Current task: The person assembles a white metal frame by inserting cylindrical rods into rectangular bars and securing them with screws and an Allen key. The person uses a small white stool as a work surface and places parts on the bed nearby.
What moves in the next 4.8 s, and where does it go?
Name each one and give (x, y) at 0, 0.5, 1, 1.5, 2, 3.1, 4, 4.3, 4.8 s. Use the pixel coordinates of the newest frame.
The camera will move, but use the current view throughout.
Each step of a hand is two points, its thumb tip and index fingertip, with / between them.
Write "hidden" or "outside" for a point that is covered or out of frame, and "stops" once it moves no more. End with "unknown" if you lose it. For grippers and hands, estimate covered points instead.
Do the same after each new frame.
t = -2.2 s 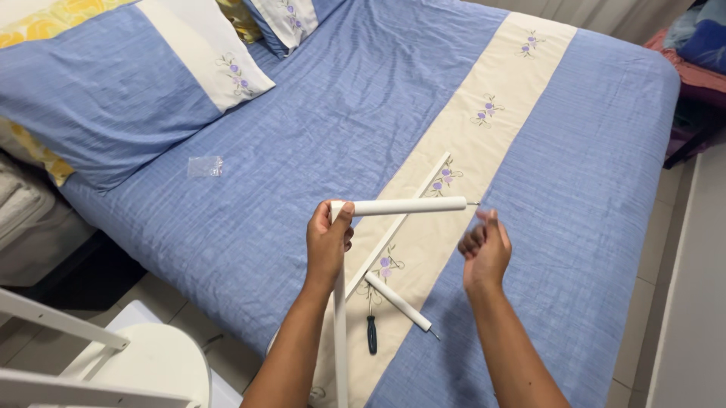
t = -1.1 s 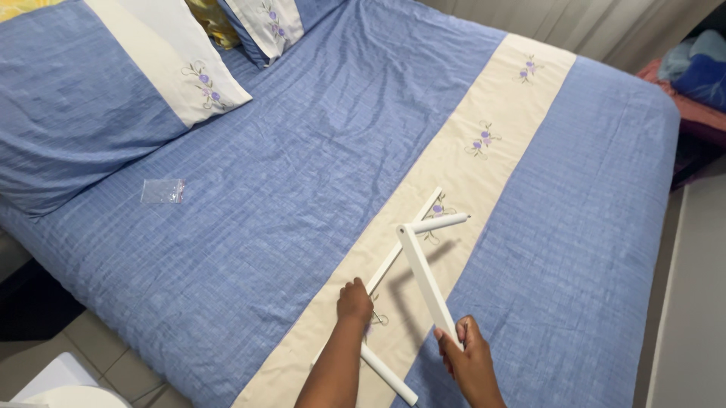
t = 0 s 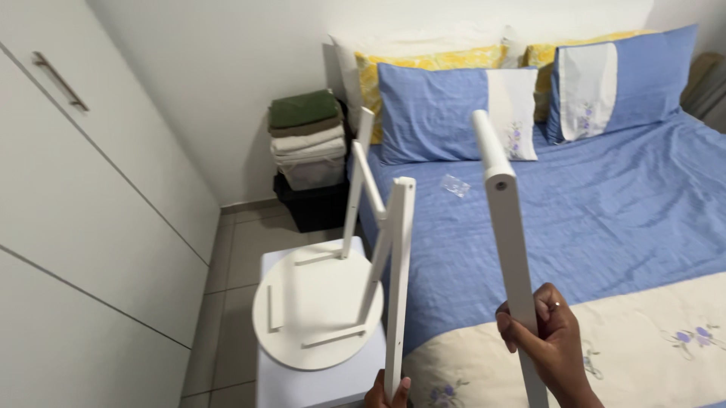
white bar with round rod attached: (523, 312) (314, 317) (287, 276) (259, 255) (254, 241) (271, 242) (266, 244) stops
flat white bar with holes: (397, 312) (209, 283) (171, 195) (191, 166) (182, 205) (170, 291) (145, 292) stops
silver screw: hidden hidden (149, 195) (102, 193) (147, 199) (232, 209) (232, 210) (234, 211) (223, 216)
left hand: (407, 375)/(399, 356) (237, 295)/(241, 316) (228, 212)/(213, 224) (238, 186)/(222, 195) (216, 216)/(210, 233) (160, 257)/(180, 280) (156, 253)/(160, 263) (122, 252)/(138, 255) (126, 250)/(145, 253)
right hand: (503, 314)/(536, 315) (308, 323)/(312, 300) (284, 280)/(274, 251) (244, 183)/(258, 183) (255, 160)/(269, 168) (285, 156)/(289, 168) (282, 156)/(286, 167) (282, 157)/(286, 168) (275, 158)/(281, 170)

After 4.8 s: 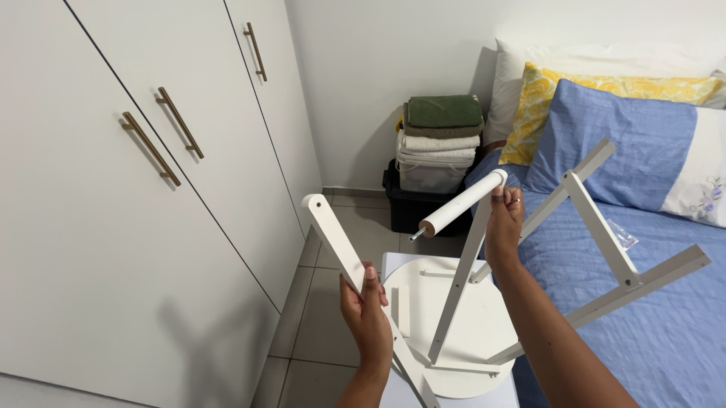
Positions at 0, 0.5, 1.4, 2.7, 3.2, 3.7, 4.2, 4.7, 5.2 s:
white bar with round rod attached: (462, 278) (451, 283) (451, 297) (438, 314) (440, 314) (428, 294) (434, 290) (440, 286) (442, 285)
flat white bar with holes: (383, 323) (386, 300) (423, 274) (421, 269) (425, 267) (428, 261) (434, 259) (442, 258) (446, 257)
silver screw: (417, 235) (394, 252) (439, 241) (475, 233) (482, 229) (484, 221) (495, 216) (503, 222) (512, 220)
left hand: (368, 270)/(376, 273) (414, 266)/(392, 256) (443, 235)/(441, 213) (479, 228)/(469, 211) (478, 227)/(472, 208) (484, 218)/(474, 199) (489, 219)/(482, 198) (502, 219)/(494, 198) (500, 218)/(496, 198)
right hand: (498, 187)/(502, 201) (476, 189)/(481, 205) (437, 243)/(436, 231) (474, 236)/(485, 240) (483, 235)/(486, 230) (488, 217)/(492, 244) (497, 214)/(502, 234) (510, 225)/(516, 233) (512, 225)/(515, 230)

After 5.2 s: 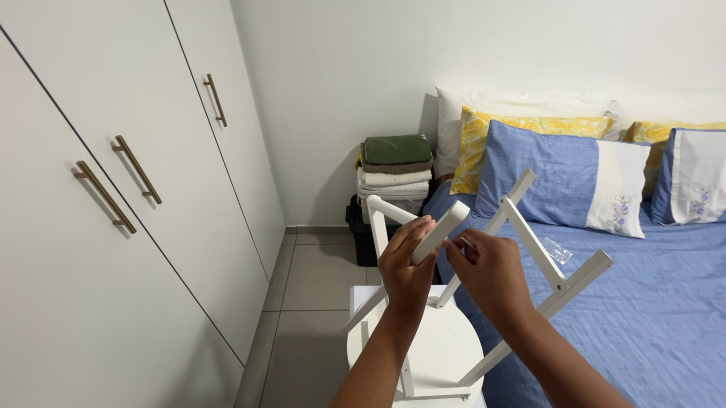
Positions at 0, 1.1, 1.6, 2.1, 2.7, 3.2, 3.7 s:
white bar with round rod attached: (392, 304) (390, 299) (390, 300) (410, 327) (426, 299) (422, 297) (416, 291)
flat white bar with holes: (395, 278) (400, 279) (400, 279) (405, 290) (405, 330) (399, 335) (399, 344)
silver screw: (447, 240) (461, 243) (464, 242) (445, 220) (425, 197) (425, 195) (408, 187)
left hand: (437, 239)/(432, 222) (445, 241)/(439, 224) (447, 239)/(440, 224) (447, 249)/(444, 227) (367, 258)/(401, 260) (359, 254)/(396, 266) (349, 254)/(383, 267)
right hand: (447, 245)/(451, 249) (455, 243)/(454, 261) (467, 244)/(463, 241) (435, 212)/(425, 211) (426, 201)/(424, 217) (424, 198)/(421, 211) (408, 190)/(407, 202)

